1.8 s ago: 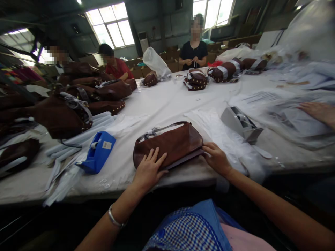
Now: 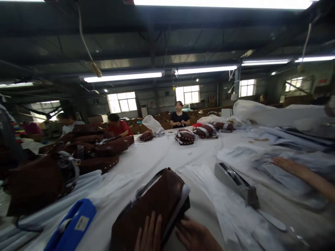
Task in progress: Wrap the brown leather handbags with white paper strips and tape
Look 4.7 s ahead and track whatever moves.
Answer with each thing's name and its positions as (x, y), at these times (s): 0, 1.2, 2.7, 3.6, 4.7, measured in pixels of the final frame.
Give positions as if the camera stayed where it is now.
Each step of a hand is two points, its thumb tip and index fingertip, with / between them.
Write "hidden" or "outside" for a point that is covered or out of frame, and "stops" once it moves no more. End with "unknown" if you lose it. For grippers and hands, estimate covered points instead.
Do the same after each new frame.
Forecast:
brown leather handbag: (151, 211) (138, 209) (133, 202) (126, 193) (125, 189)
rolled white paper tube: (175, 214) (153, 203) (138, 192) (124, 189) (122, 188)
translucent white paper strip: hidden (198, 206) (174, 213) outside (151, 179)
left hand: (153, 235)/(159, 216) (140, 228)/(137, 209) (129, 225)/(118, 207) (123, 220)/(106, 210) (118, 219)/(104, 209)
right hand: (182, 224)/(172, 212) (202, 217)/(198, 216) (175, 185)/(164, 174) (178, 243)/outside (144, 174)/(145, 170)

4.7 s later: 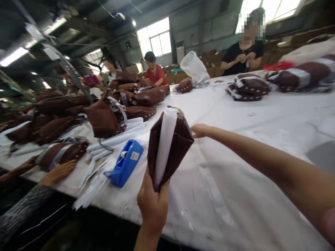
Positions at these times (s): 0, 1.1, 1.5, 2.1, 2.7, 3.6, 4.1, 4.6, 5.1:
brown leather handbag: (169, 149) (196, 187) (192, 192) (188, 187) (190, 187) (191, 182) (192, 182) (191, 183) (191, 184)
rolled white paper tube: (165, 146) (204, 192) (227, 218) (223, 211) (224, 210) (237, 204) (245, 200) (246, 198) (248, 200)
translucent white paper strip: (195, 139) (235, 248) (231, 243) (226, 228) (229, 244) (222, 206) (225, 208) (222, 201) (225, 209)
left hand: (164, 176)/(149, 162) (202, 210)/(219, 201) (204, 217)/(216, 206) (203, 212)/(212, 200) (198, 208)/(211, 199) (207, 208)/(218, 192) (208, 206)/(224, 196) (208, 207)/(224, 197) (208, 207)/(225, 199)
right hand: (187, 132)/(187, 129) (255, 212)/(240, 192) (210, 161)/(206, 160) (190, 152)/(192, 149) (199, 149)/(198, 141) (232, 200)/(218, 196) outside outside outside

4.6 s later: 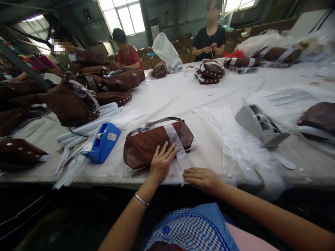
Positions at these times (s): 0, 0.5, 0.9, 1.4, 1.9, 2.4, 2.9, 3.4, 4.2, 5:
brown leather handbag: (158, 144) (158, 145) (157, 145) (156, 145) (157, 146) (157, 146) (153, 147) (152, 147) (151, 148) (154, 146)
translucent white paper strip: (178, 151) (179, 155) (180, 154) (175, 142) (173, 141) (173, 139) stops
piece of clear tape: hidden hidden hidden hidden hidden hidden hidden (275, 120) (294, 150) (177, 134)
left hand: (170, 157)/(179, 148) (170, 158)/(179, 149) (170, 157)/(178, 149) (173, 158)/(177, 153) (171, 158)/(177, 154) (170, 157)/(178, 147) (169, 158)/(178, 145) (169, 157)/(179, 145) (169, 156)/(178, 145) (171, 156)/(176, 146)
right hand: (191, 184)/(184, 182) (206, 200)/(195, 196) (208, 193)/(196, 189) (182, 137)/(176, 137) (170, 127)/(167, 127) (168, 126)/(169, 126) (265, 120)/(264, 120) (276, 116)/(274, 120) (298, 150)/(295, 149) (180, 135)/(182, 135)

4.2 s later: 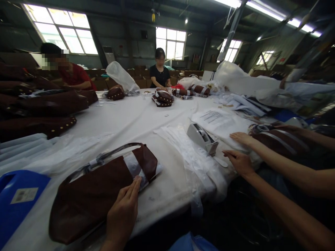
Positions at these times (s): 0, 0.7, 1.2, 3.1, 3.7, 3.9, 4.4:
brown leather handbag: (104, 192) (109, 187) (113, 184) (113, 174) (101, 179) (102, 178) (99, 176)
rolled white paper tube: (156, 171) hidden hidden (137, 171) (125, 177) (126, 178) (123, 173)
translucent white paper strip: (135, 168) (133, 168) (134, 169) (123, 164) (121, 157) (122, 157) (119, 156)
translucent white paper strip: hidden hidden hidden hidden (184, 160) (182, 159) (172, 174)
piece of clear tape: (222, 153) (137, 163) (130, 161) hidden hidden hidden hidden
left hand: (131, 193)/(141, 175) (134, 192)/(139, 176) (136, 191)/(139, 176) (91, 224)/(85, 208) (92, 217)/(89, 200) (94, 214)/(91, 198) (91, 214)/(87, 198)
right hand: (224, 152)/(222, 152) (141, 164)/(143, 163) (126, 161)/(129, 154) unknown

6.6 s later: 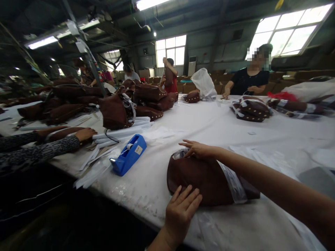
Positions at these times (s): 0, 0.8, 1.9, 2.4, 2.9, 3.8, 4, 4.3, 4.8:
brown leather handbag: (209, 180) (209, 181) (211, 184) (211, 185) (211, 185) (216, 182) stops
rolled white paper tube: hidden (259, 197) hidden hidden hidden (274, 212) (273, 214) (271, 214) (266, 214)
translucent white paper strip: (234, 184) (233, 189) (233, 185) (234, 187) (242, 203) (239, 187) (240, 189) stops
translucent white paper strip: (207, 222) (209, 227) (215, 230) (219, 235) (223, 233) (191, 175) (192, 177) (193, 181) (207, 216)
left hand: (193, 200)/(203, 196) (193, 203)/(202, 199) (196, 205)/(203, 200) (196, 206)/(204, 200) (196, 206)/(205, 200) (190, 206)/(199, 200) (187, 204)/(193, 194) (189, 207)/(203, 198) (193, 207)/(203, 196)
right hand: (196, 154)/(183, 158) (185, 157)/(178, 162) (187, 155)/(186, 156) (195, 141)/(194, 131) (177, 151)/(184, 151) (200, 194)/(190, 189) (203, 203)/(191, 199) outside/(223, 233) outside

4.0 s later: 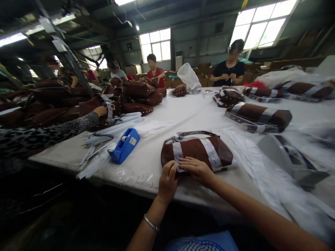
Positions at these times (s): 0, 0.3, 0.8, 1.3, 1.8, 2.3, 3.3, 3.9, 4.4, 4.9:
translucent white paper strip: (211, 154) (212, 154) (213, 154) (214, 152) (213, 154) (211, 146) (213, 152) stops
translucent white paper strip: (178, 153) (179, 156) (192, 179) (188, 186) (187, 175) (184, 160) (184, 158) stops
left hand: (175, 172)/(179, 163) (177, 174)/(186, 165) (180, 173)/(186, 164) (182, 173)/(188, 163) (181, 177)/(187, 169) (183, 179)/(184, 170) (180, 167)/(181, 154) (180, 164)/(182, 153) stops
right hand: (187, 169)/(178, 167) (210, 201)/(199, 183) (215, 214)/(202, 208) (204, 231)/(193, 224) (206, 199)/(193, 196) (184, 151)/(180, 150) (216, 145)/(212, 140) (305, 157)/(304, 165) unknown

